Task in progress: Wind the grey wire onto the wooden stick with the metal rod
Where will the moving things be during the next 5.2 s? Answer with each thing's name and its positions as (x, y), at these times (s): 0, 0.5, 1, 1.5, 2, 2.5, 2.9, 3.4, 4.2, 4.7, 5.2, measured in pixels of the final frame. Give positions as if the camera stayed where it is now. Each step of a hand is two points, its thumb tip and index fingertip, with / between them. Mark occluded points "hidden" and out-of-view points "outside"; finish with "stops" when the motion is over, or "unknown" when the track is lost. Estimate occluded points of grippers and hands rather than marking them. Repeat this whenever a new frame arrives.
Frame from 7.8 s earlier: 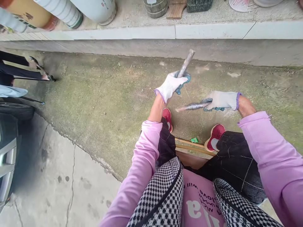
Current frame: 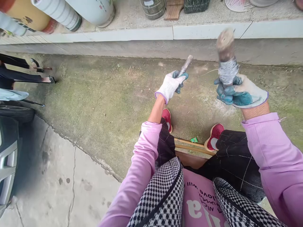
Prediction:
wooden stick with thick coil of grey wire: (228, 71) (222, 62) (193, 107) (216, 70) (203, 79) (194, 107) (236, 49) (207, 76) (218, 64) (205, 82) (199, 92)
thin metal rod with some wire: (180, 74) (193, 76) (185, 75) (185, 75) (193, 75) (177, 74) (182, 74) (189, 73) (173, 69) (197, 83) (188, 77)
left hand: (190, 74)/(186, 76) (199, 85)/(195, 75) (193, 80)/(188, 77) (196, 73)/(189, 78) (200, 85)/(197, 77) (187, 78)/(184, 73) (191, 76)/(187, 76) (194, 82)/(194, 74) (190, 67)/(182, 68) (200, 90)/(196, 87) (195, 83)/(193, 78)
right hand: (216, 94)/(216, 85) (212, 80)/(221, 74) (200, 115)/(203, 111) (211, 94)/(212, 85) (208, 90)/(209, 89) (202, 117)/(203, 111) (218, 81)/(222, 73) (212, 88)/(213, 85) (212, 80)/(211, 81) unknown

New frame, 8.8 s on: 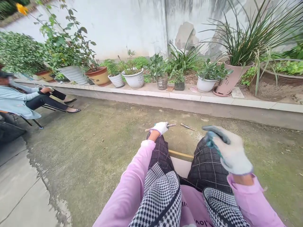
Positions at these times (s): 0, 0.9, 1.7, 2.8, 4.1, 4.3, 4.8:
thin metal rod with some wire: (167, 126) (177, 121) (181, 128) (190, 138) (189, 142) (186, 131) (175, 126)
left hand: (167, 128)/(167, 128) (177, 124)/(177, 125) (192, 126)/(190, 127) unknown
right hand: (202, 133)/(196, 130) (184, 133)/(184, 132) unknown

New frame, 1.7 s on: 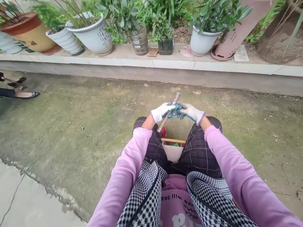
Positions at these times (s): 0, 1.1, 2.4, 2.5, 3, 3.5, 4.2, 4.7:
thin metal rod with some wire: (169, 112) (181, 120) (179, 124) (176, 114) (163, 107) (167, 117) (160, 111) (163, 117)

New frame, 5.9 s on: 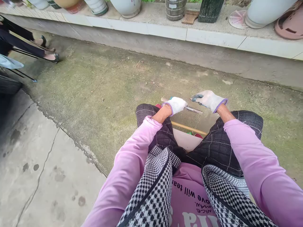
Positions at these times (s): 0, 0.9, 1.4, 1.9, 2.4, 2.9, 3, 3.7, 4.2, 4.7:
thin metal rod with some wire: (185, 107) (182, 88) (188, 95) (192, 92) (183, 97) (190, 102) (189, 97) (186, 107) (189, 90) (194, 91)
left hand: (181, 106)/(182, 108) (186, 95)/(189, 91) (190, 103)/(192, 103) (194, 99)/(195, 97) (178, 99)/(178, 100) (185, 103)/(187, 102) (185, 100)/(186, 98) (179, 106)/(181, 107) (185, 94)/(186, 92) (185, 88)/(188, 90)
right hand: (192, 101)/(193, 102) (189, 98)/(187, 95) unknown

